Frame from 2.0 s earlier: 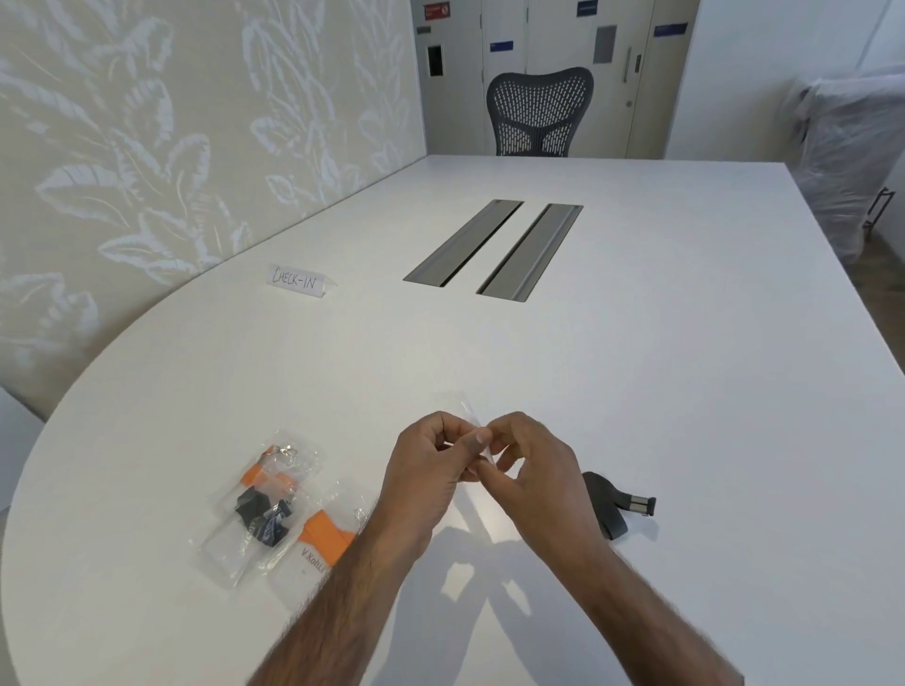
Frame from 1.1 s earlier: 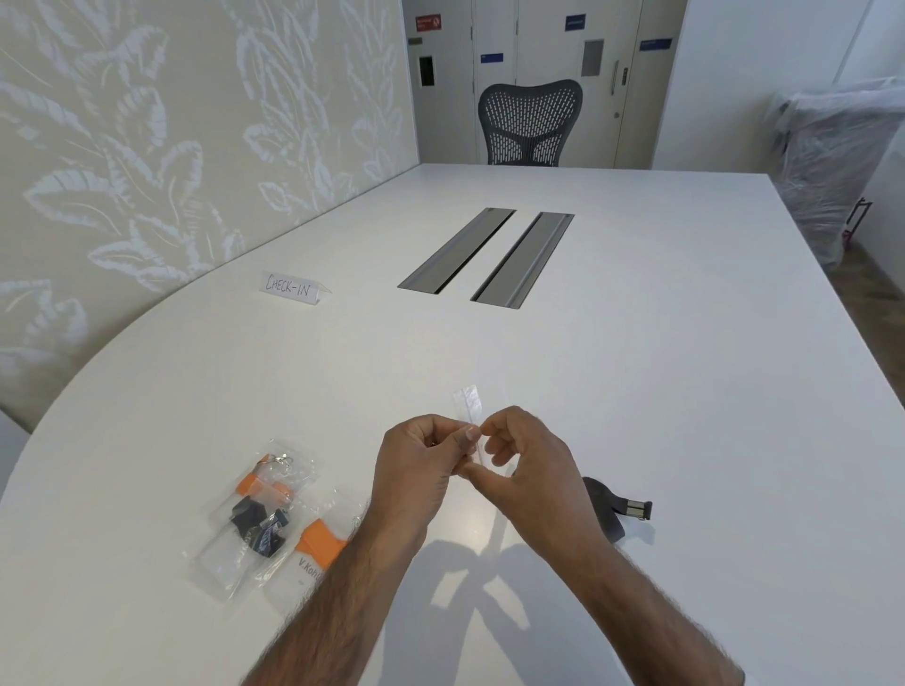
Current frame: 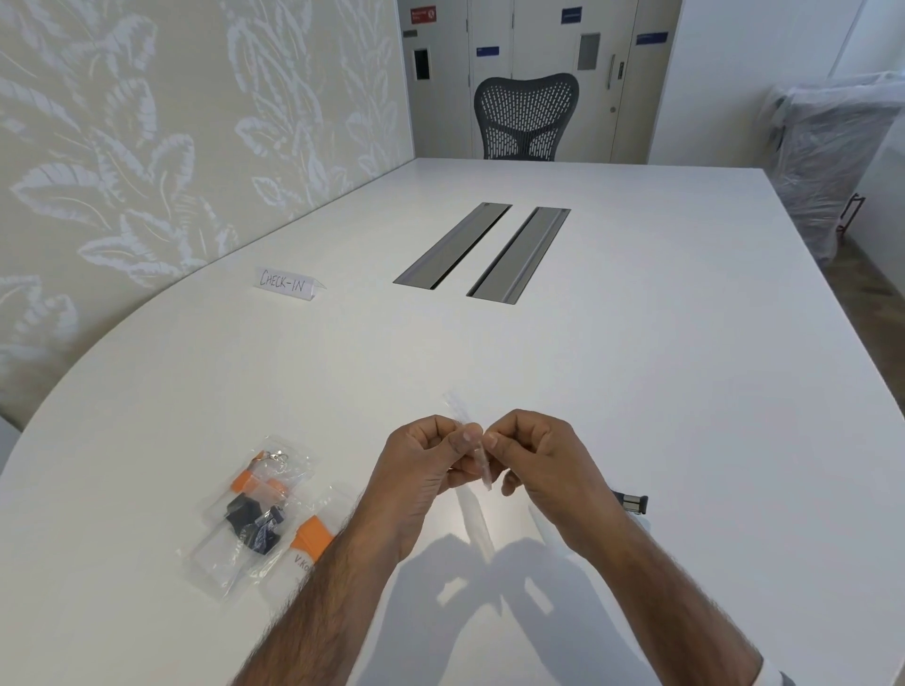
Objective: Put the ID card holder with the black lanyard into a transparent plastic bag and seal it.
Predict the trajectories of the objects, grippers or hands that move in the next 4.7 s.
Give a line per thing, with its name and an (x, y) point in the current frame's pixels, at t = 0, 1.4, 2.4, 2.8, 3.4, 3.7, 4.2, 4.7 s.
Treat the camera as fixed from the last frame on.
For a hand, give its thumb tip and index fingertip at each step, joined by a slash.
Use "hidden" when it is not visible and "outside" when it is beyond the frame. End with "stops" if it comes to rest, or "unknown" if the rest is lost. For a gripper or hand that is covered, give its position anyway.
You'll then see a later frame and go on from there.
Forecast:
transparent zip bag: (472, 438) (480, 454) (487, 460) (471, 452) (492, 452) (489, 470) (500, 476) (495, 485)
left hand: (479, 427)/(476, 448) (460, 441)/(463, 459) (474, 447)/(445, 472) (463, 447)/(443, 472) (519, 518)/(488, 395) (493, 485)/(488, 415) (543, 512)/(510, 421) (515, 512)/(509, 453)
right hand: (483, 442)/(484, 455) (490, 447)/(489, 462) (509, 446)/(508, 441) (470, 468)/(471, 459) (511, 450)/(493, 453) (505, 431)/(493, 446) (501, 463)/(497, 444) (485, 475)/(492, 428)

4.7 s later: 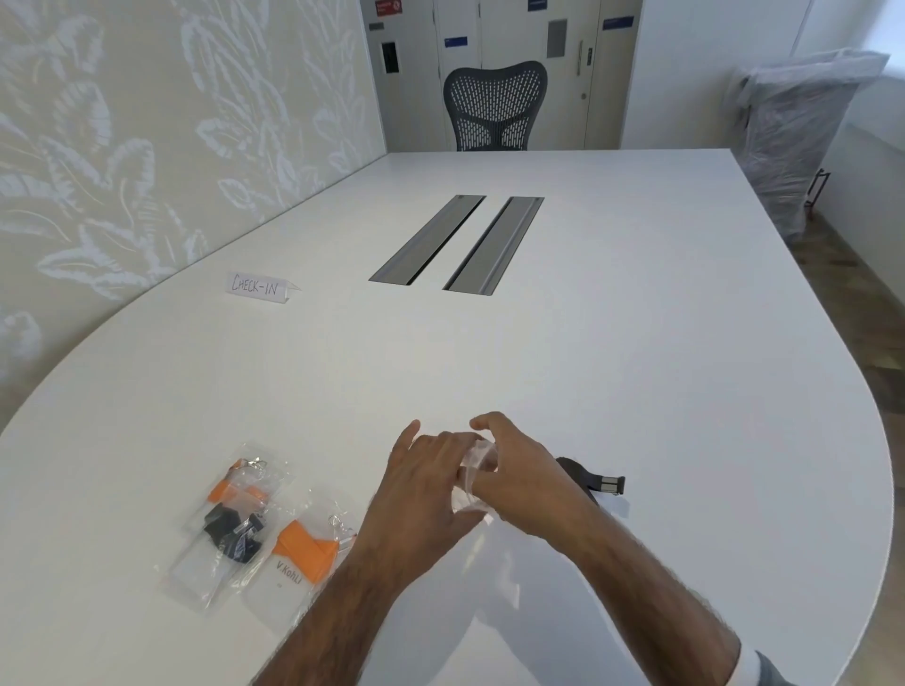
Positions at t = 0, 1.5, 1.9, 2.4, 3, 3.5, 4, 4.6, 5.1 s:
transparent zip bag: (472, 477) (433, 446) (434, 446) (444, 446) (453, 454) (464, 461) (468, 459) (459, 441) (464, 436)
ID card holder with black lanyard: (590, 482) (529, 446) (484, 413) (465, 423) (464, 429) (469, 444) (475, 444) (467, 434) (470, 429)
left hand: (493, 502)/(485, 444) (455, 473)/(434, 410) (466, 473)/(438, 402) (477, 470)/(449, 413) (476, 457)/(452, 415) (489, 468)/(445, 354) (485, 476)/(470, 386) (468, 472)/(458, 389) (474, 465)/(462, 369)
right hand: (461, 467)/(467, 420) (532, 445)/(555, 425) (489, 417)/(503, 381) (456, 426)/(474, 415) (458, 419)/(456, 446) (456, 422)/(473, 453) (473, 436)/(492, 457) (456, 432)/(476, 458) (462, 419)/(474, 440)

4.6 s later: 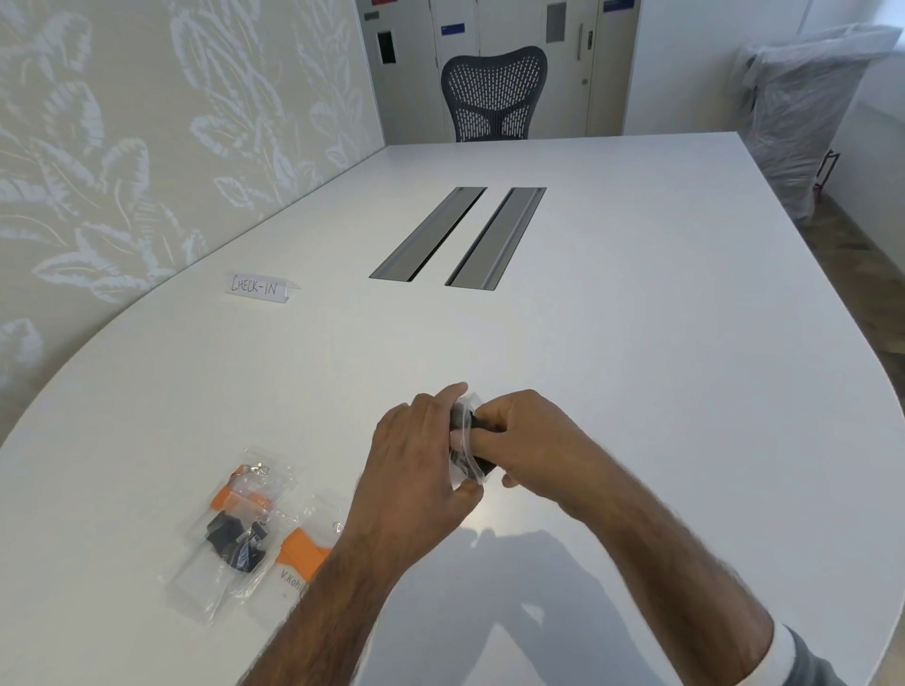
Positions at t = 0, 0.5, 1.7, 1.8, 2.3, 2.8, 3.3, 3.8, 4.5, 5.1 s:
transparent zip bag: (464, 446) (469, 441) (462, 467) (461, 464) (471, 476) (448, 458) (442, 468) (434, 463) (451, 461) (474, 450)
ID card holder with black lanyard: (471, 443) (474, 440) (478, 450) (477, 448) (482, 463) (451, 457) (445, 464) (437, 463) (451, 460) (475, 448)
left hand: (473, 477)/(462, 391) (479, 471)/(465, 371) (453, 425)/(446, 434) (451, 421)/(445, 435) (451, 431)/(448, 438) (434, 410)/(434, 419) (420, 401)/(422, 413) (414, 394)/(416, 403) (419, 401)/(424, 410) (431, 402)/(433, 409)
right hand: (460, 437)/(481, 464) (466, 425)/(479, 447) (489, 423)/(479, 429) (484, 424)/(476, 432) (476, 434)/(477, 449) (468, 417)/(462, 425) (451, 421)/(454, 426) (443, 427)/(445, 428) (464, 442)/(470, 439) (465, 413)/(487, 425)

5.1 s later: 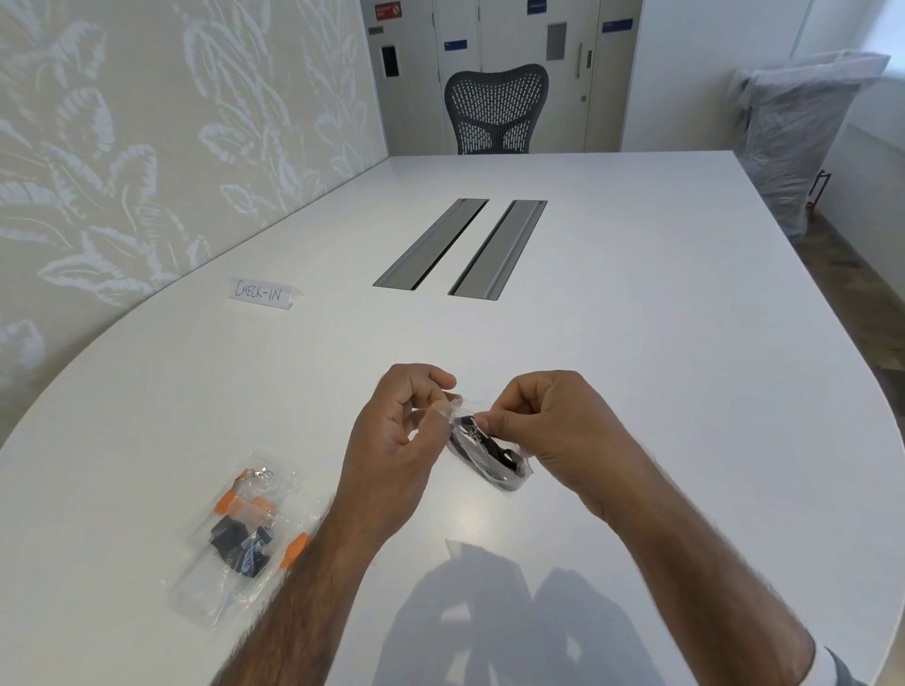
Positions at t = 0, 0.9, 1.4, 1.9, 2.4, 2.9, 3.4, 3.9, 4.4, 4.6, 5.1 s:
transparent zip bag: (484, 455) (462, 470) (459, 492) (484, 467) (480, 483) (490, 478) (478, 488) (508, 525) (495, 502) (493, 497) (491, 520)
ID card holder with black lanyard: (485, 454) (462, 474) (459, 498) (484, 474) (478, 494) (491, 491) (478, 496) (508, 525) (497, 520) (496, 511) (493, 544)
left hand: (442, 408)/(444, 415) (435, 411)/(439, 416) (447, 418)/(448, 428) (467, 415)/(475, 407) (486, 430)/(473, 428) (490, 434)/(496, 439) (473, 425)/(489, 432) (489, 466)/(469, 470) (473, 449)/(465, 466) (472, 457)/(464, 465) (456, 458)/(459, 471)
right hand: (475, 419)/(497, 431) (457, 437)/(469, 439) (469, 470)/(468, 461) (482, 417)/(499, 430) (492, 419)/(488, 432) (501, 442)/(497, 434) (492, 425)/(503, 447) (486, 443)/(498, 457) (495, 454)/(505, 457) (495, 449)/(499, 451) (500, 552)/(496, 493)

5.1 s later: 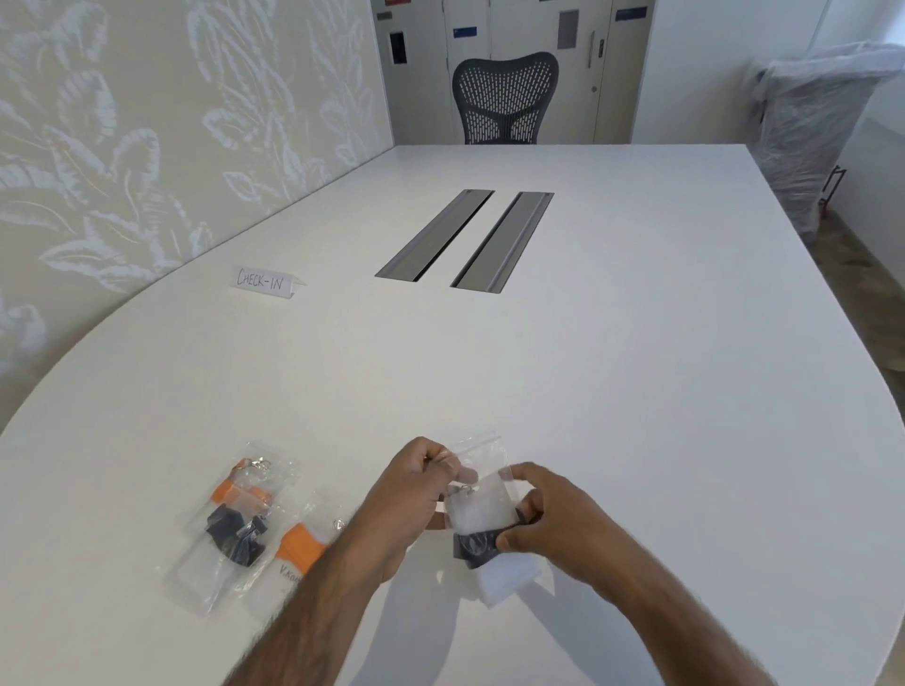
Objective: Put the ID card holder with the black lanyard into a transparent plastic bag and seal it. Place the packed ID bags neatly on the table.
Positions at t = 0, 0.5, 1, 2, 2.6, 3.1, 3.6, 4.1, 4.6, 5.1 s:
transparent zip bag: (488, 516) (475, 464) (444, 430) (488, 444) (464, 456) (392, 489) (278, 533) (273, 553) (262, 552) (278, 547)
ID card holder with black lanyard: (489, 540) (482, 482) (459, 445) (488, 460) (465, 469) (391, 504) (277, 545) (271, 566) (260, 566) (274, 560)
bunch of packed ID bags with orange and black lanyards: (245, 536) (245, 536) (245, 536) (245, 536) (245, 536) (245, 536) (245, 536) (245, 536) (245, 536) (215, 536)
left hand: (454, 453)/(456, 466) (463, 462)/(473, 476) (447, 445)/(451, 448) (466, 509)/(467, 500) (423, 498)/(422, 521) (356, 485)/(359, 484) (250, 513)/(251, 514) (247, 522)/(259, 491) (235, 527)/(251, 502) (220, 508)/(201, 497)
right hand: (496, 549)/(493, 489) (492, 477)/(493, 463) (492, 484)/(491, 486) (504, 453)/(510, 444) (479, 464)/(483, 455) (399, 501)/(413, 496) (289, 544)/(308, 544) (286, 561)/(298, 565) (272, 556)/(295, 554) (259, 539)/(363, 517)

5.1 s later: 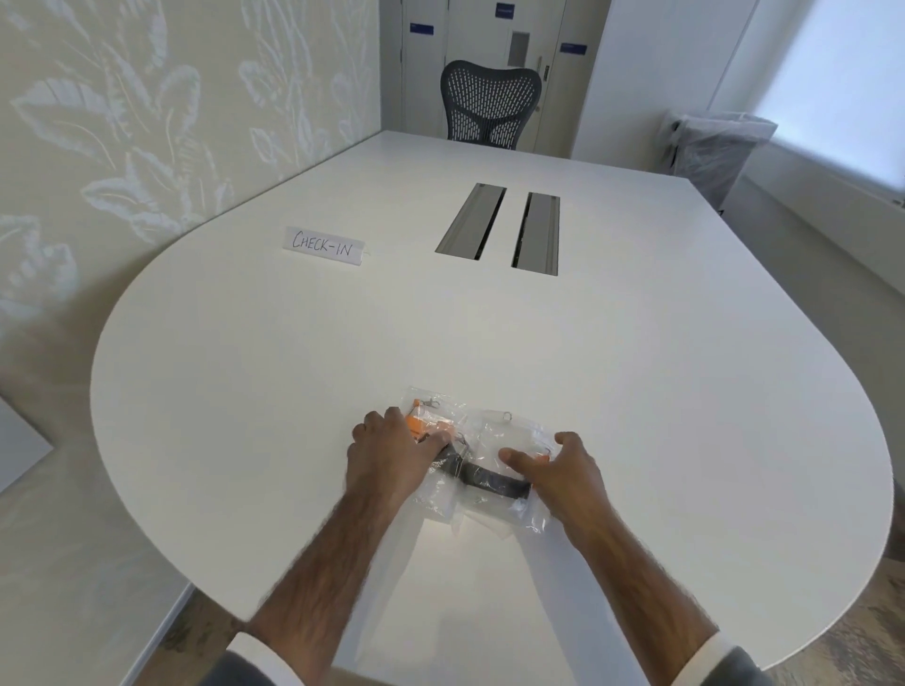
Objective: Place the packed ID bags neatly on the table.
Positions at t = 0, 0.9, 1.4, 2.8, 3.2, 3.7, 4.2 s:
transparent zip bag: (498, 461) (495, 449) (427, 409) (293, 256) (308, 266) stops
ID card holder with black lanyard: (496, 472) (492, 461) (425, 422) (291, 265) (305, 275) stops
bunch of packed ID bags with orange and black lanyards: (441, 455) (439, 449) (382, 411) (273, 262) stops
left hand: (447, 431)/(399, 429) (444, 433)/(425, 441) (387, 386)/(380, 403) (276, 258)/(271, 264) (272, 258)/(258, 266) (277, 257)/(263, 258) (280, 265)/(262, 247)
right hand: (500, 451)/(554, 437) (493, 453)/(523, 439) (417, 415)/(437, 406) (296, 265)/(308, 265) (310, 268)/(326, 280) (311, 259)/(341, 265) (287, 266)/(322, 252)

